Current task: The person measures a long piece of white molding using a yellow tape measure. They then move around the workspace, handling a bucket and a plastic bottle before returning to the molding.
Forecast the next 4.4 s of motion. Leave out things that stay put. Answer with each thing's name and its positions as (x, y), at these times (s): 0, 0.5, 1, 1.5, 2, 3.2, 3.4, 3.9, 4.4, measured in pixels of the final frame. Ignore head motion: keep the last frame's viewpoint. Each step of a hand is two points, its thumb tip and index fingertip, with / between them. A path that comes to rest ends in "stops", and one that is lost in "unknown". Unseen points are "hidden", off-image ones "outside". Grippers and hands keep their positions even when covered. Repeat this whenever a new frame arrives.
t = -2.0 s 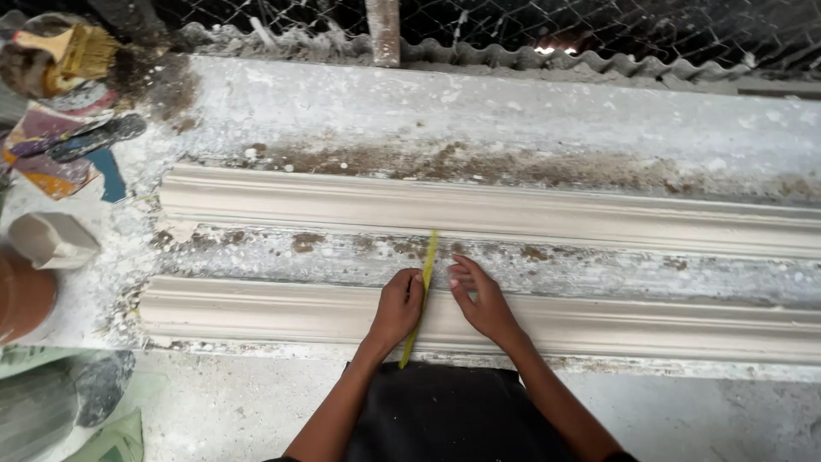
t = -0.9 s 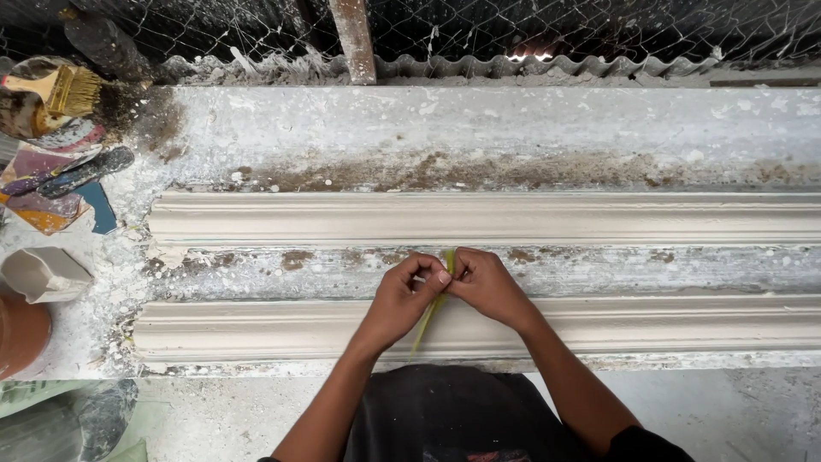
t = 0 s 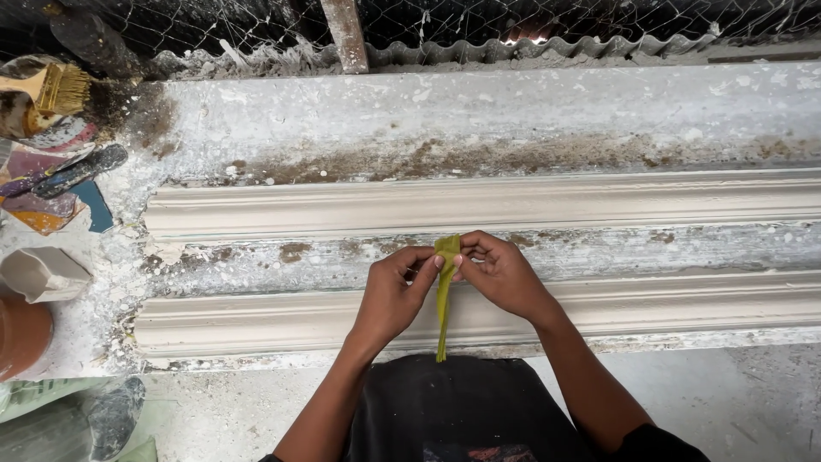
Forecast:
yellow plastic strip: (444, 293) (437, 297) (569, 280) (455, 280) (448, 249) (463, 265) (613, 259) (446, 277) (451, 295)
thin yellow plastic strip: hidden hidden hidden hidden hidden (366, 216) (326, 216) (338, 271) (338, 271)
left hand: (439, 261)/(442, 254) (439, 261)/(433, 254) (324, 230)/(322, 225) (452, 270)/(454, 252) (444, 266)/(438, 268) (369, 225)/(370, 223) (323, 221)/(322, 223) (447, 265)/(442, 239) (439, 259)/(437, 246)
right hand: (455, 260)/(447, 251) (442, 261)/(440, 260) (622, 217)/(612, 229) (461, 249)/(465, 254) (455, 265)/(456, 245) (511, 266)/(505, 272) (690, 216)/(681, 225) (450, 256)/(447, 247) (448, 258)/(445, 251)

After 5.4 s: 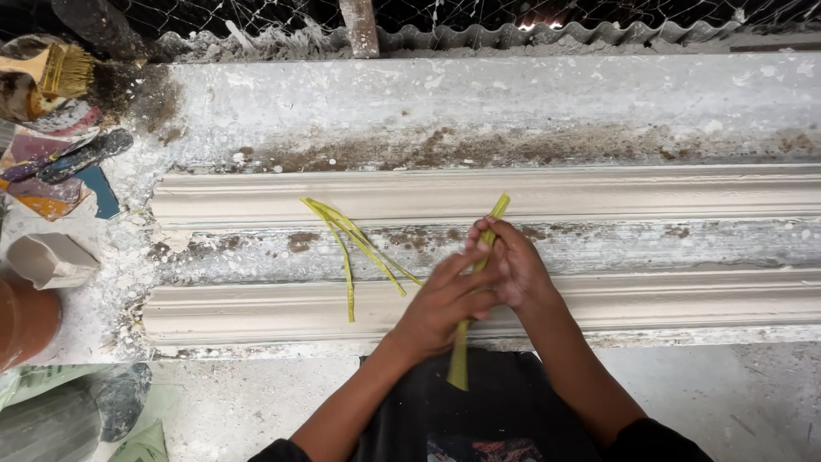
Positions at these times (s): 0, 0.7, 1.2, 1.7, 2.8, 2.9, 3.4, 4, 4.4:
yellow plastic strip: (473, 289) (472, 264) (463, 270) (466, 286) (480, 230) (475, 228) (471, 252) (466, 286) (473, 282)
left hand: (483, 304)/(492, 289) (465, 260)/(471, 273) (447, 262)/(451, 257) (435, 285)/(449, 275) (466, 277)/(462, 266) (471, 277)/(469, 265) (496, 327)/(503, 326) (462, 269)/(464, 272) (467, 269)/(469, 270)
right hand: (492, 217)/(484, 224) (477, 243)/(447, 241) (468, 250)/(448, 261) (470, 291)/(459, 292) (471, 247)/(457, 244) (471, 249)/(459, 241) (498, 324)/(494, 321) (475, 270)/(480, 268) (479, 278)/(495, 265)

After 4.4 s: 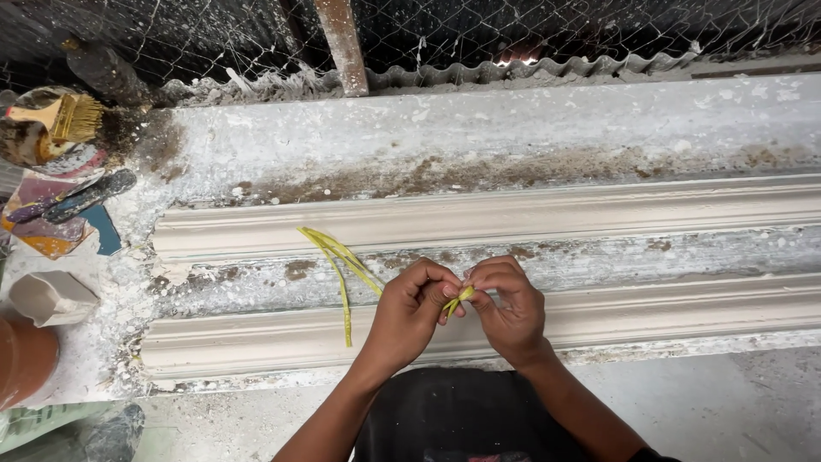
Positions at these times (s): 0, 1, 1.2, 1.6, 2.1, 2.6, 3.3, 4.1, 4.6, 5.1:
yellow plastic strip: (459, 298) (425, 310) (401, 298) (380, 291) (355, 282) (372, 273) (352, 282) (359, 263) (352, 251) (334, 197)
left hand: (453, 285)/(456, 287) (416, 311)/(420, 310) (395, 302)/(399, 298) (372, 287)/(378, 290) (361, 282)/(363, 280) (352, 284)/(363, 276) (320, 289)/(325, 310) (354, 259)/(358, 252) (342, 282)/(359, 283) (328, 179)/(319, 181)
right hand: (465, 293)/(479, 280) (432, 301)/(431, 292) (408, 307)/(399, 295) (381, 287)/(383, 283) (372, 266)/(372, 264) (358, 283)/(358, 250) (373, 280)/(377, 292) (371, 271)/(377, 267) (371, 233)/(375, 232) (348, 215)/(354, 212)

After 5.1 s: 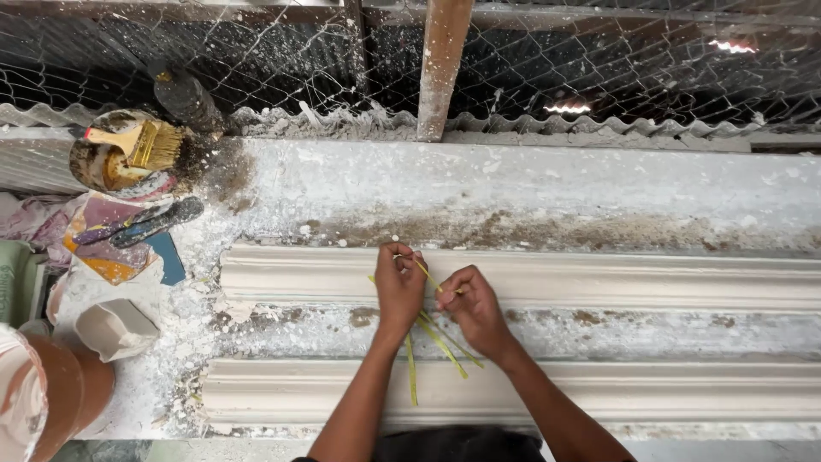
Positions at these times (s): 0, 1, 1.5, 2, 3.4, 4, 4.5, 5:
yellow plastic strip: (428, 275) (484, 218) (485, 215) (485, 215) (485, 210) (486, 212) (489, 214) (472, 232)
left hand: (420, 254)/(411, 254) (381, 113)/(383, 97) (376, 107)/(371, 100) (347, 123)/(337, 124) (369, 117)/(352, 113) (367, 110)/(354, 102) (376, 109)/(356, 96) (406, 245)/(396, 227)
right hand: (445, 298)/(451, 295) (483, 231)/(487, 230) (484, 231)/(487, 231) (483, 230)/(487, 229) (481, 227)/(485, 227) (479, 227)/(485, 228) (479, 227)/(485, 228) (470, 240)/(475, 238)

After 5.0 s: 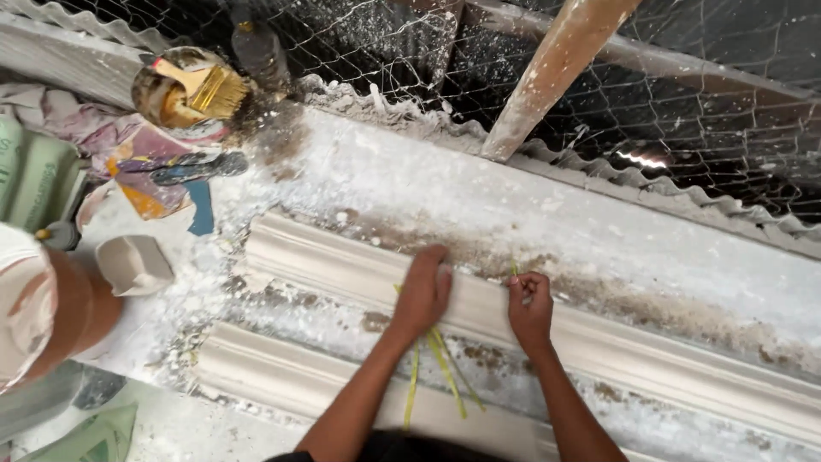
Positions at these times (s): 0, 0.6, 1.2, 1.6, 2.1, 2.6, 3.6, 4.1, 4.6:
yellow plastic strip: (517, 273) (508, 394) (520, 398) (514, 371) stops
thin yellow plastic strip: (414, 370) (414, 370) (414, 370) (451, 390) (437, 382) (447, 301) (428, 297) stops
purple-handled knife: (156, 163) (156, 163) (156, 163) (156, 163) (156, 163) (180, 180) hidden hidden (386, 114)
left hand: (447, 274)/(441, 251) (500, 432)/(503, 437) (449, 402)/(438, 387) (425, 425)/(429, 411) (250, 271)/(241, 255) (156, 178)/(158, 173) (367, 118)/(370, 115) (351, 116)/(368, 106) (341, 102)/(371, 98)
right hand: (513, 281)/(518, 280) (531, 396)/(529, 394) (546, 404)/(540, 402) (477, 403)/(468, 391) (441, 339)/(429, 350) (461, 266)/(439, 264) (450, 249)/(441, 253) stops

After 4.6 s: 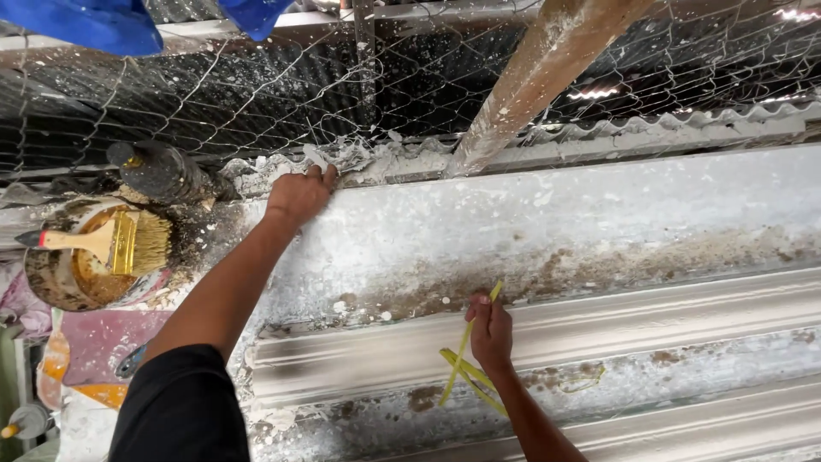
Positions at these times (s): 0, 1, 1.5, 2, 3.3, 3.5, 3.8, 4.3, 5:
left hand: (299, 182)/(329, 164) (345, 190)/(341, 191) (336, 194)/(332, 190) (364, 190)/(359, 195) (291, 183)/(289, 187) (265, 181)/(259, 186) (250, 189)/(250, 187) (262, 178)/(263, 175) (306, 179)/(306, 178)

